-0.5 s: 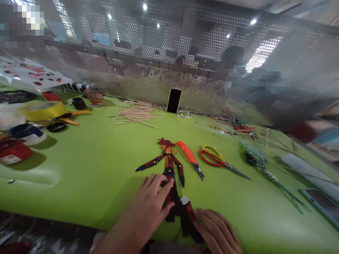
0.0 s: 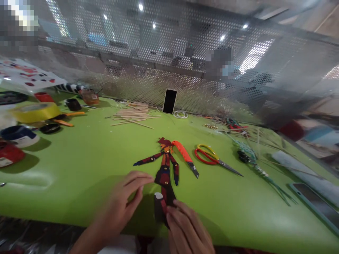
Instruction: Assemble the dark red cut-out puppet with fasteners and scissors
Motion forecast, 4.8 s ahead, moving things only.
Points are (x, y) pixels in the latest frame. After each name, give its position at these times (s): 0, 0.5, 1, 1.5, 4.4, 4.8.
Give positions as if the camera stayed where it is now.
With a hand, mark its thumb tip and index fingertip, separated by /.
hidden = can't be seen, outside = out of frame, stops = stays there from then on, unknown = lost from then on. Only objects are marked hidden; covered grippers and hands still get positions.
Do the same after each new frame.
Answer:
dark red cut-out puppet: (165, 168) (165, 168) (164, 156) (166, 157) (163, 157) (163, 157)
dark red puppet leg piece: (171, 204) (157, 198) (155, 195) (154, 191) (139, 188) (141, 183)
small brass fastener: hidden hidden hidden hidden (185, 142) (157, 168)
left hand: (144, 188)/(156, 185) (147, 197)/(155, 187) (147, 202)/(156, 190) (148, 198)/(157, 189) (143, 177)/(145, 176) (141, 172)/(145, 168)

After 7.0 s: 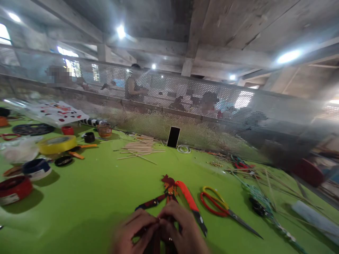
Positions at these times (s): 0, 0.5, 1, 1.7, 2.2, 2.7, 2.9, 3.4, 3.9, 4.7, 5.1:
dark red cut-out puppet: (171, 200) (170, 210) (170, 213) (172, 213) (173, 209) (173, 213) (173, 222) (173, 226) (173, 213) (170, 203) (169, 204)
dark red puppet leg piece: (154, 240) (154, 236) (153, 234) (153, 234) (155, 233) (152, 229) (153, 228) (138, 248) (144, 240) (148, 247) (150, 246)
small brass fastener: (159, 220) hidden hidden hidden hidden hidden hidden hidden (157, 231) (160, 233) (160, 233)
left hand: (154, 225)/(158, 228) (147, 231)/(158, 217) (162, 239)/(162, 235) (164, 233)/(162, 238) (163, 231)/(162, 240) (163, 228)/(163, 234) (165, 226)/(164, 232) (138, 250)/(139, 243) (157, 237)/(158, 244) (156, 240)/(161, 250) (157, 243)/(165, 236)
right hand: (161, 220)/(159, 225) (171, 218)/(171, 217) (169, 235)/(171, 232) (171, 240)/(174, 244) (170, 243)/(170, 247) (168, 237)/(167, 228) (169, 237)/(161, 217) (164, 241)/(164, 245) (162, 243)/(161, 238) (160, 235)/(161, 232) (161, 235)/(161, 231)

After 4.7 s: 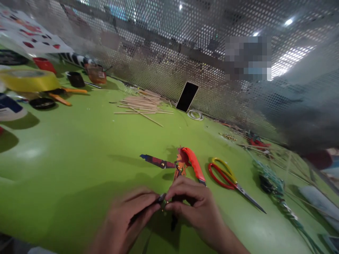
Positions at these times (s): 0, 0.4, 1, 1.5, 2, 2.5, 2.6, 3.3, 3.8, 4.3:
dark red cut-out puppet: (179, 176) (178, 177) (178, 176) (180, 174) (183, 178) (177, 193) (176, 192) (176, 186) (175, 182) (183, 196)
dark red puppet leg piece: (146, 210) (148, 209) (149, 213) (150, 212) (151, 214) (149, 207) (148, 205) (157, 235) (153, 232) (129, 214)
left hand: (156, 206)/(160, 214) (157, 207)/(166, 201) (155, 210)/(170, 194) (156, 210)/(170, 192) (158, 212)/(173, 198) (160, 208)/(169, 198) (158, 206)/(165, 194) (153, 217)/(160, 205) (155, 212)/(162, 205) (145, 209)/(152, 207)
right hand: (162, 206)/(163, 201) (162, 205)/(163, 201) (163, 202)/(163, 203) (164, 200)/(166, 200) (162, 210)/(166, 194) (162, 204)/(166, 194) (162, 203)/(163, 194) (166, 206)/(157, 204) (166, 209)/(161, 212) (181, 216)/(178, 217)

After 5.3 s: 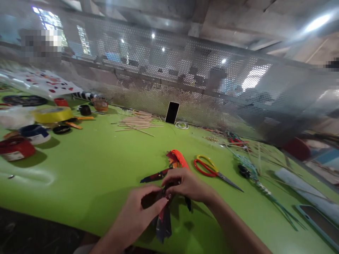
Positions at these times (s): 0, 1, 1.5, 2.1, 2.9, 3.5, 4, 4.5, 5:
dark red puppet leg piece: (150, 199) (149, 199) (148, 198) (148, 197) (149, 194) (152, 191) (152, 189) (151, 192) (148, 193)
left hand: (167, 197)/(167, 200) (161, 194)/(167, 195) (160, 194)/(164, 195) (159, 192)/(162, 194) (160, 192)/(159, 191) (163, 193)/(164, 186) (163, 192)/(163, 188) (163, 190)/(165, 186) (160, 193)/(163, 183)
right hand: (164, 194)/(162, 189) (164, 195)/(163, 191) (163, 196)/(164, 189) (161, 193)/(158, 189) (164, 196)/(164, 191) (164, 193)/(162, 188) (164, 192)/(161, 190) (166, 188)/(162, 190) (166, 185)/(162, 189)

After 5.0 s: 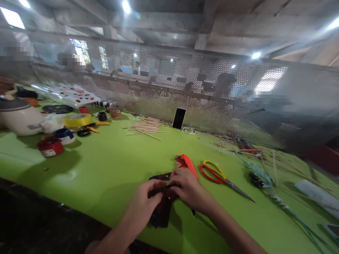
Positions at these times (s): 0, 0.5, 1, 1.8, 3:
dark red cut-out puppet: (169, 187) (168, 187) (169, 187) (170, 195) (171, 199)
dark red puppet leg piece: (154, 193) (156, 202) (154, 204) (157, 231) (149, 234)
small brass fastener: hidden hidden hidden (162, 213) (162, 222)
left hand: (165, 194)/(168, 185) (164, 194)/(167, 184) (164, 194)/(165, 185) (160, 220)/(163, 211) (157, 218)/(158, 218)
right hand: (171, 188)/(168, 191) (170, 189)/(169, 191) (168, 193)/(165, 183) (167, 228)/(168, 199) (176, 234)/(168, 214)

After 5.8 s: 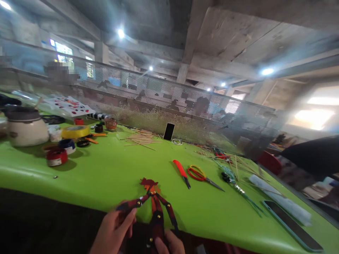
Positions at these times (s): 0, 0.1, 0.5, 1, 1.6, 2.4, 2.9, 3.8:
dark red cut-out puppet: (158, 215) (160, 202) (155, 192) (149, 187) (153, 188) (153, 189) (153, 189) (156, 182)
dark red puppet leg piece: hidden (150, 239) (142, 216) (133, 206) (138, 213) (137, 205) (136, 209) (149, 210)
small brass fastener: (151, 240) (154, 219) (148, 204) (138, 196) (145, 197) (146, 199) (146, 199) (152, 193)
left hand: (138, 209)/(132, 225) (137, 198)/(134, 207) (133, 189)/(135, 184) (136, 180)/(136, 181) (132, 224)/(142, 202) (128, 212)/(142, 209) (123, 214)/(138, 204) (145, 207)/(153, 203)

